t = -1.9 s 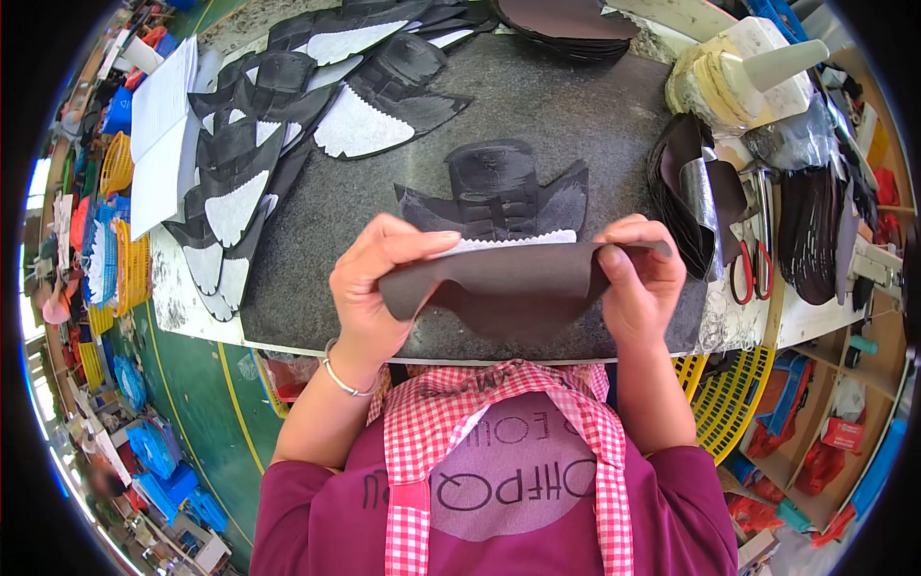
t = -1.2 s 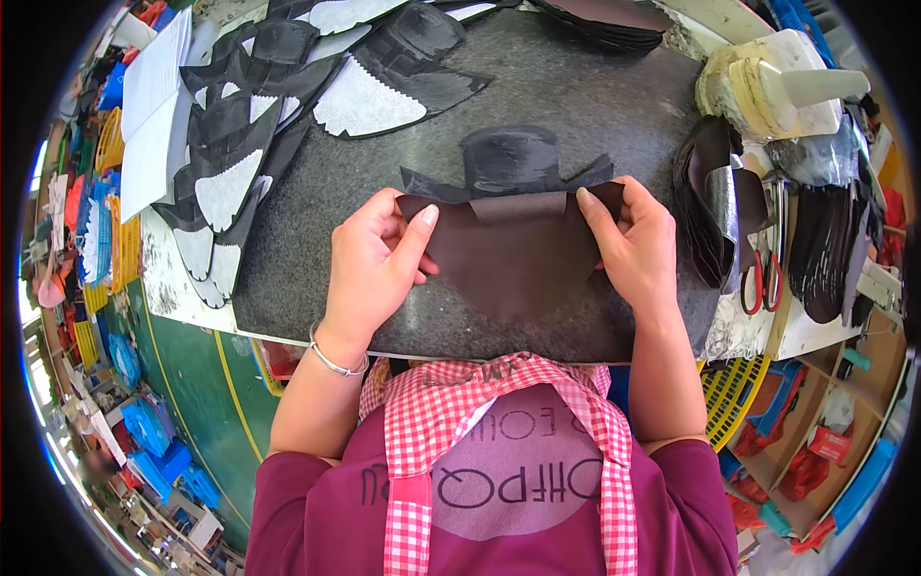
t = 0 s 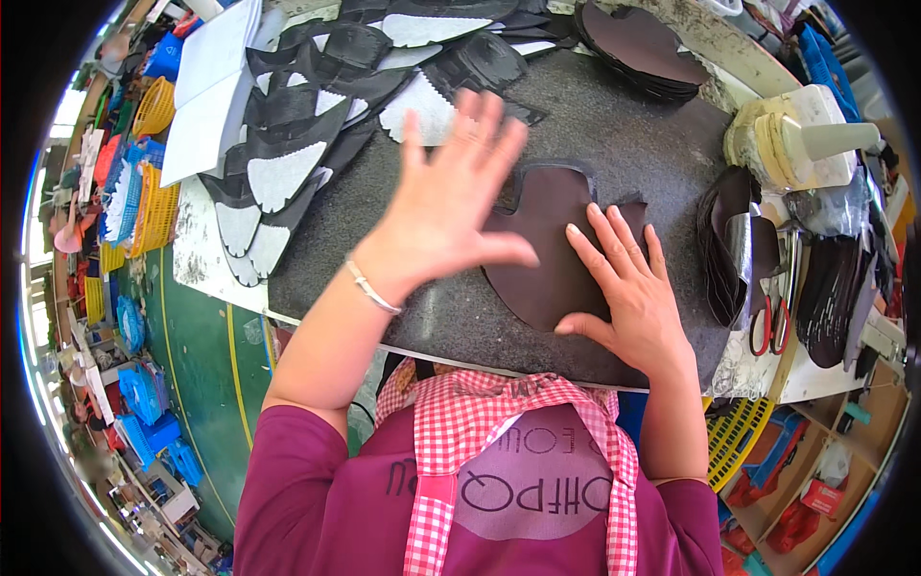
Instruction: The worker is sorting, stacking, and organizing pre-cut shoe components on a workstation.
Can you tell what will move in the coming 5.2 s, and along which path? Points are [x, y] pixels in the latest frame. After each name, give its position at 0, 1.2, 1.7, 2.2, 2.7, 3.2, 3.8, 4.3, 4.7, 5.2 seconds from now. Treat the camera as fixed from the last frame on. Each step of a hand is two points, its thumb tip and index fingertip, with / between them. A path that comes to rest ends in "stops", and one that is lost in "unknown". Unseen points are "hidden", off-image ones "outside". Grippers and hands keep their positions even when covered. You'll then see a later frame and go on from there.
brown shoe lining piece: [554, 248] [468, 213] [468, 213] [468, 213] [468, 213] [468, 213] [468, 213] [468, 213] hidden hidden
brown shoe lining piece: [748, 248] [699, 236] [628, 252] [632, 255] [634, 278] [646, 224] [625, 248] [721, 231] [522, 232] [524, 236]
black shoe upper with white toe patch: [288, 156] [582, 244] [555, 227] stops
clear plastic backing film: hidden hidden hidden hidden [589, 295] [588, 284] [587, 270] hidden hidden hidden
left hand: [506, 237]/[516, 127] [598, 329]/[608, 296] [587, 310]/[583, 314] [586, 311]/[582, 321] [574, 305]/[568, 311] [591, 249]/[599, 220] [575, 226]/[586, 223] [359, 423]/[368, 312] [424, 167]/[515, 158] [447, 177]/[524, 152]
right hand: [565, 324]/[576, 231] [682, 300]/[688, 275] [606, 334]/[606, 299] [598, 331]/[604, 302] [621, 301]/[623, 295] [603, 256]/[607, 255] [675, 245]/[656, 237] [738, 217]/[741, 214] [625, 307]/[648, 282] [635, 273]/[643, 207]

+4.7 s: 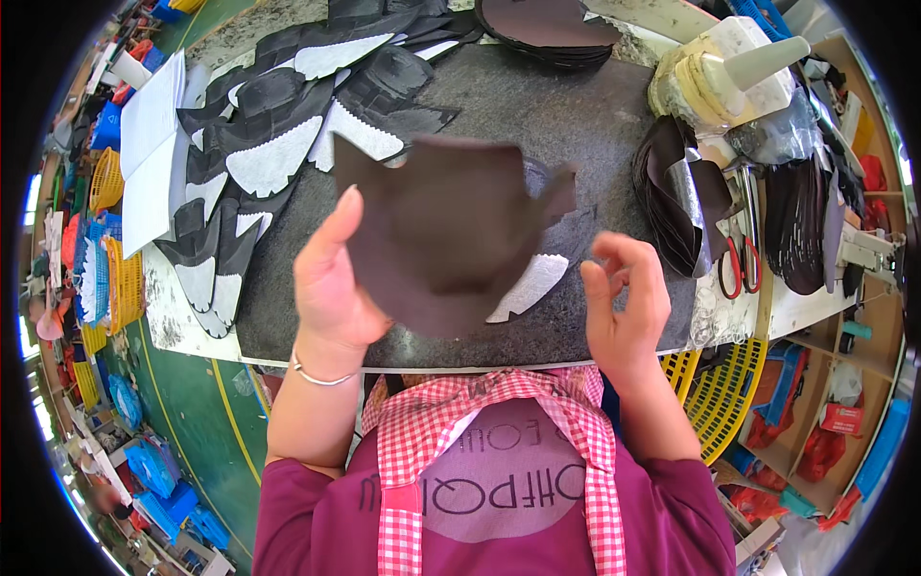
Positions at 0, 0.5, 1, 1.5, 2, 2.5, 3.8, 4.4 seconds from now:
brown shoe lining piece: [443, 230] [443, 234] [488, 267] [491, 272] [484, 249] [506, 240] [399, 223] hidden
brown shoe lining piece: [691, 199] [691, 199] [691, 199] [691, 199] [691, 199] [691, 199] [674, 172] [526, 233]
black shoe upper with white toe patch: [269, 132] [269, 132] [269, 132] [269, 132] [269, 132] [269, 132] [491, 222] [483, 164]
left hand: [337, 192]/[424, 162] [355, 196]/[431, 153] [403, 245]/[428, 196] [410, 256]/[402, 254] [410, 220]/[405, 229] [483, 293]/[497, 251] [515, 299]/[536, 275] [520, 293]/[526, 302]
right hand: [570, 281]/[588, 251] [570, 244]/[567, 178] [581, 243]/[594, 230] [568, 221]/[570, 219] [547, 188]/[559, 189] [548, 182]/[567, 177] [681, 222]/[685, 207] [539, 307]/[537, 275]

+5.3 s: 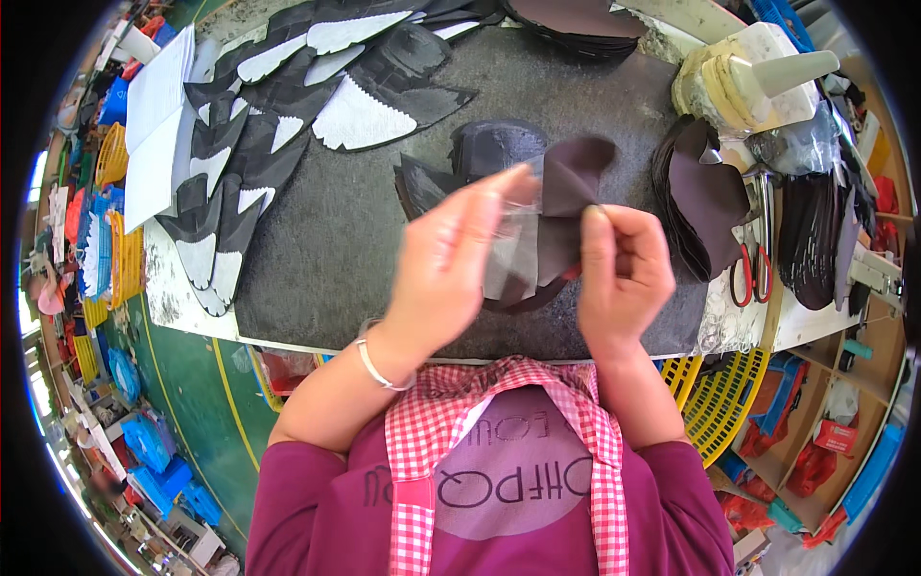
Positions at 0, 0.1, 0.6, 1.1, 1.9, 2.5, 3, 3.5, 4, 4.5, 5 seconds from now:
brown shoe lining piece: [566, 209] [577, 181] [617, 232] [481, 210] [507, 290] [504, 235] [521, 209] [499, 220] [413, 204] stops
brown shoe lining piece: [708, 199] [708, 199] [708, 199] [708, 199] [708, 199] [708, 199] [708, 199] [708, 199] [708, 199] [708, 188] [586, 214]
black shoe upper with white toe patch: [378, 95] [378, 95] [378, 95] [378, 95] [378, 95] [378, 95] [378, 95] [378, 95] [385, 87] [518, 204] [502, 192]
clear plastic backing film: [514, 248] [503, 227] [415, 261] hidden hidden hidden hidden hidden hidden hidden hidden
left hand: [501, 200]/[524, 176] [474, 178]/[509, 171] [333, 257]/[349, 263] [327, 170]/[485, 176] [425, 256]/[416, 243] [433, 204]/[419, 218] [489, 286]/[526, 228] [402, 180]/[416, 94] [323, 120]/[344, 91] [515, 311]/[545, 271] [554, 286]/[549, 292]
right hand: [581, 223]/[587, 218] [578, 233]/[588, 226] [707, 178]/[693, 187] [485, 329]/[496, 297] [588, 244]/[590, 238] [573, 194]/[580, 199] [586, 180]/[624, 169] [563, 283]/[554, 200] [682, 232]/[710, 199] [692, 239]/[697, 221] [573, 302]/[565, 270]

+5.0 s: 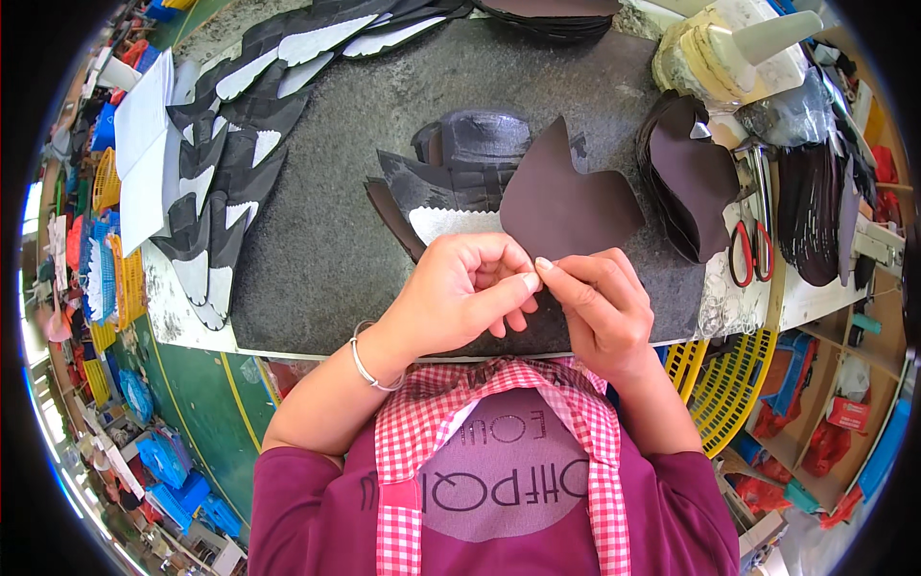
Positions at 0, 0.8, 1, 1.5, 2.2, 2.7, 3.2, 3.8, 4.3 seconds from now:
brown shoe lining piece: [564, 202] [577, 211] [566, 245] [544, 207] [632, 113] [483, 248] [492, 282] [492, 228] [509, 212]
clear plastic backing film: hidden hidden [539, 285] [464, 226] hidden hidden hidden hidden hidden
left hand: [536, 278]/[533, 285] [527, 287]/[525, 292] [502, 297]/[502, 299] [430, 169]/[471, 160] [291, 449]/[359, 304] [378, 178]/[500, 143] [419, 263]/[410, 243] [419, 186]/[413, 195] [495, 282]/[516, 221]
right hand: [560, 293]/[546, 261] [561, 280]/[564, 239] [566, 257]/[568, 234] [559, 232]/[566, 226] [644, 176]/[644, 168] [637, 263]/[558, 205] [580, 228]/[586, 183] [566, 173]/[586, 143] [561, 169]/[590, 133]

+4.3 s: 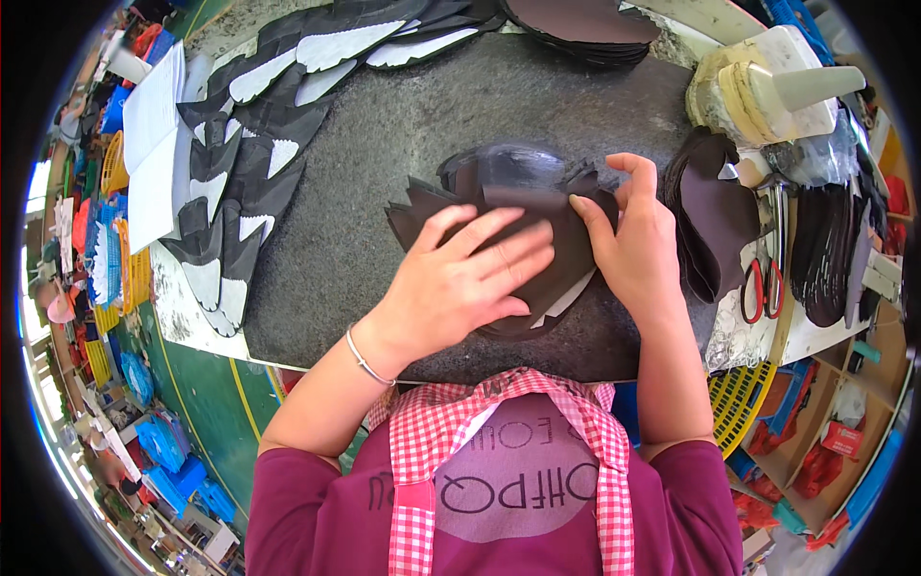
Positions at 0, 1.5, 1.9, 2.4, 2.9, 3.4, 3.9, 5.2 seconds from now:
brown shoe lining piece: [532, 245] [603, 230] hidden hidden hidden hidden hidden hidden
brown shoe lining piece: [719, 209] [682, 215] [599, 225] [603, 228] [584, 228] [546, 248] [591, 259] [464, 252]
brown shoe lining piece: hidden [719, 235] [657, 255] [657, 255] [657, 255] [657, 255] [657, 255] [717, 212]
black shoe upper with white toe patch: [345, 35] [509, 236] [484, 231] stops
clear plastic backing film: hidden hidden hidden hidden hidden [460, 250] [426, 264] hidden
left hand: [513, 312]/[539, 256] [557, 331]/[575, 302] [574, 312]/[572, 310] [562, 310]/[561, 315] [530, 325]/[527, 322] [425, 204]/[473, 193] [346, 249]/[373, 251] [367, 227]/[443, 166]
right hand: [586, 202]/[618, 167] [663, 268]/[669, 259] [599, 320]/[592, 292] [574, 318]/[579, 291] [572, 291]/[572, 270] [581, 252]/[587, 249] [703, 201]/[684, 201] [680, 262]/[704, 216]

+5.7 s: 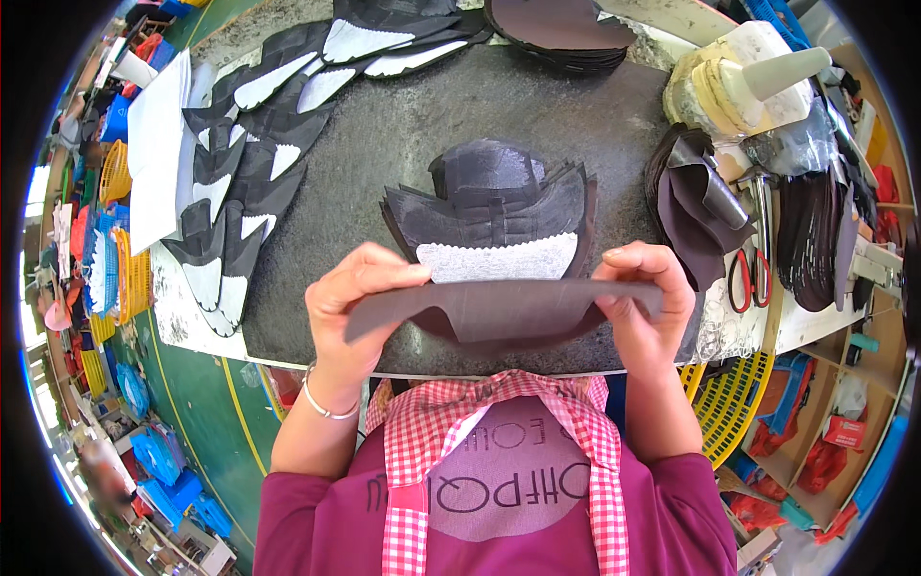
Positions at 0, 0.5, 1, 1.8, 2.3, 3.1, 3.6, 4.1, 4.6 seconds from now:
brown shoe lining piece: [504, 310] [507, 267] [509, 264] [478, 238] [488, 235] hidden hidden hidden hidden
brown shoe lining piece: [708, 202] [708, 202] [708, 202] [708, 202] [701, 205] [662, 201] [549, 219] [551, 222] [576, 252]
black shoe upper with white toe patch: [371, 29] [371, 29] [371, 29] [371, 26] [390, 84] [491, 224] [454, 219] stops
left hand: [417, 299]/[417, 259] [418, 235]/[400, 252] [432, 241]/[416, 235] [352, 74]/[354, 35] [365, 136]/[359, 101] [513, 334]/[539, 288] [508, 305]/[509, 311] [504, 302]/[508, 312] [465, 310]/[469, 295]
right hand: [592, 291]/[606, 276] [563, 210]/[574, 212] [560, 204]/[574, 213] [522, 306]/[525, 216] [715, 240]/[738, 213] [628, 265]/[623, 233] [547, 323]/[526, 284] [524, 327]/[520, 283] [570, 265]/[574, 251]

